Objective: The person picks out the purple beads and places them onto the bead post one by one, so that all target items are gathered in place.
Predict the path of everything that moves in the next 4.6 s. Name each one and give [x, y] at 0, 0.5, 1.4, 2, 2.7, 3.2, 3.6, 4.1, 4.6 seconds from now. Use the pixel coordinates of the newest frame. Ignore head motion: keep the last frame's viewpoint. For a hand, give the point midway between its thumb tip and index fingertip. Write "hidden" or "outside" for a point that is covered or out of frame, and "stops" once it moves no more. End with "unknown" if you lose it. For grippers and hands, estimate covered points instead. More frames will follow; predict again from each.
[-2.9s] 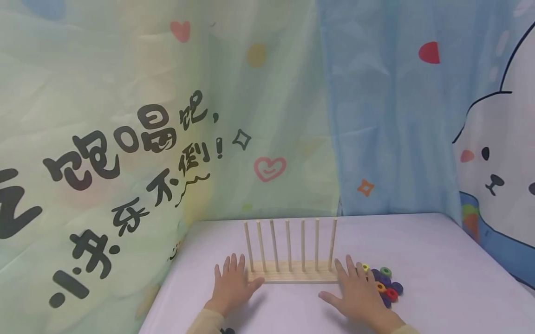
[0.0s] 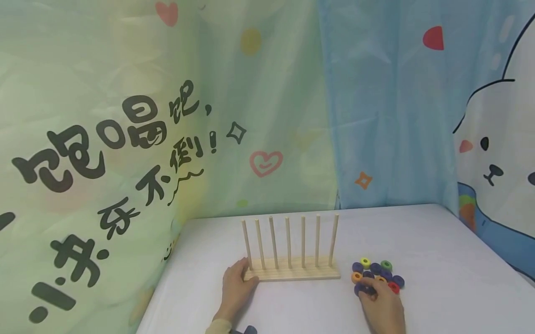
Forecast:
purple bead: [360, 289] [348, 292] [345, 288] [333, 281] [306, 265] [284, 247] [270, 233] [256, 220] [248, 218]
right hand: [364, 283] [352, 288] [347, 284] [335, 276] [308, 261] [287, 245] [273, 232] [260, 219] [252, 215]

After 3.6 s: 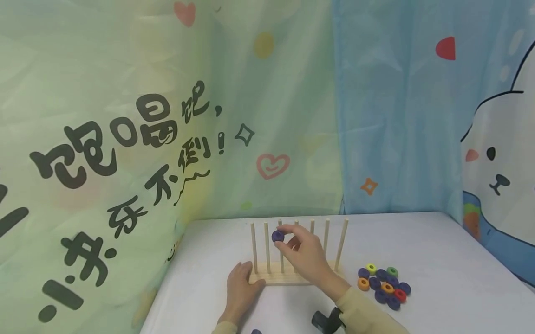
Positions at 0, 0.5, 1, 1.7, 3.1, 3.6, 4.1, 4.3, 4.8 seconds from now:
purple bead: [278, 237] [264, 222] [255, 220] [253, 224] [256, 271] stops
right hand: [283, 235] [270, 221] [261, 217] [259, 222] [280, 237] [295, 259] [312, 276] [321, 280] [344, 277]

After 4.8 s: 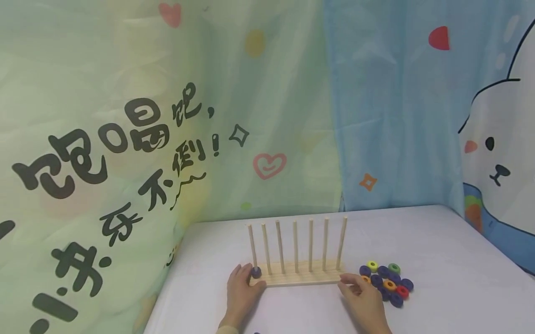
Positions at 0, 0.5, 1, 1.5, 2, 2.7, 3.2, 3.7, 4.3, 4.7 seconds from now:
purple bead: [396, 300] [396, 300] [396, 300] [396, 300] [396, 300] [395, 302] [394, 302] [391, 305] [382, 304] [363, 305]
right hand: [344, 276] [357, 274] [392, 276] [402, 281] [399, 294] [396, 297] [394, 300] [389, 301] [381, 299] [362, 300]

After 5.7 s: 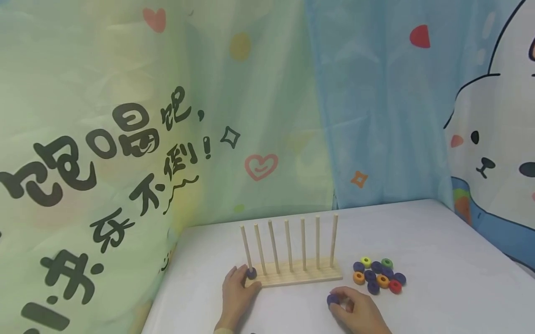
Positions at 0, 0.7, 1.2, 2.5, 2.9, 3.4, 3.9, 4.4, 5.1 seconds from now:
purple bead: [334, 300] [323, 302] [318, 306] [295, 285] [298, 263] [286, 253] [270, 247] [260, 235] [249, 225]
right hand: [334, 297] [324, 298] [320, 300] [299, 280] [300, 260] [287, 251] [274, 243] [262, 232] [253, 223]

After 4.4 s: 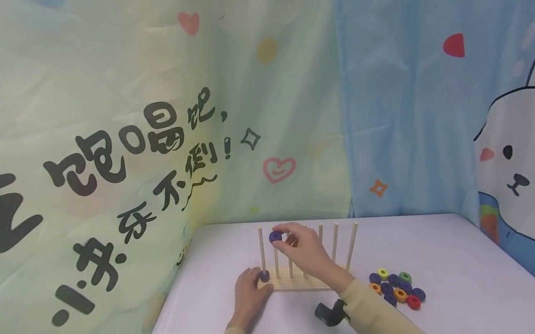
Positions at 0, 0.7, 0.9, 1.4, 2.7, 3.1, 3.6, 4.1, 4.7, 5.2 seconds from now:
purple bead: [275, 238] [265, 226] [263, 225] [260, 226] [264, 270] stops
right hand: [280, 235] [270, 225] [268, 222] [264, 224] [270, 227] [283, 242] [299, 263] [316, 274] [337, 282] [351, 283]

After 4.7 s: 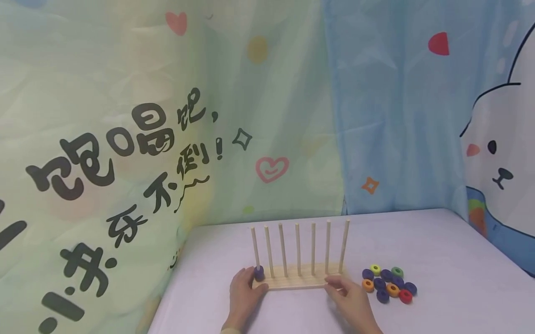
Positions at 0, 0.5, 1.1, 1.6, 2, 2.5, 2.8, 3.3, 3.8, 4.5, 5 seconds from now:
purple bead: [383, 296] [383, 296] [383, 296] [383, 296] [383, 296] [383, 295] [383, 294] [381, 292] [380, 292] [375, 288] [369, 287]
right hand: [330, 279] [345, 280] [362, 278] [379, 277] [387, 281] [387, 286] [385, 287] [384, 289] [384, 290] [378, 285] [370, 283]

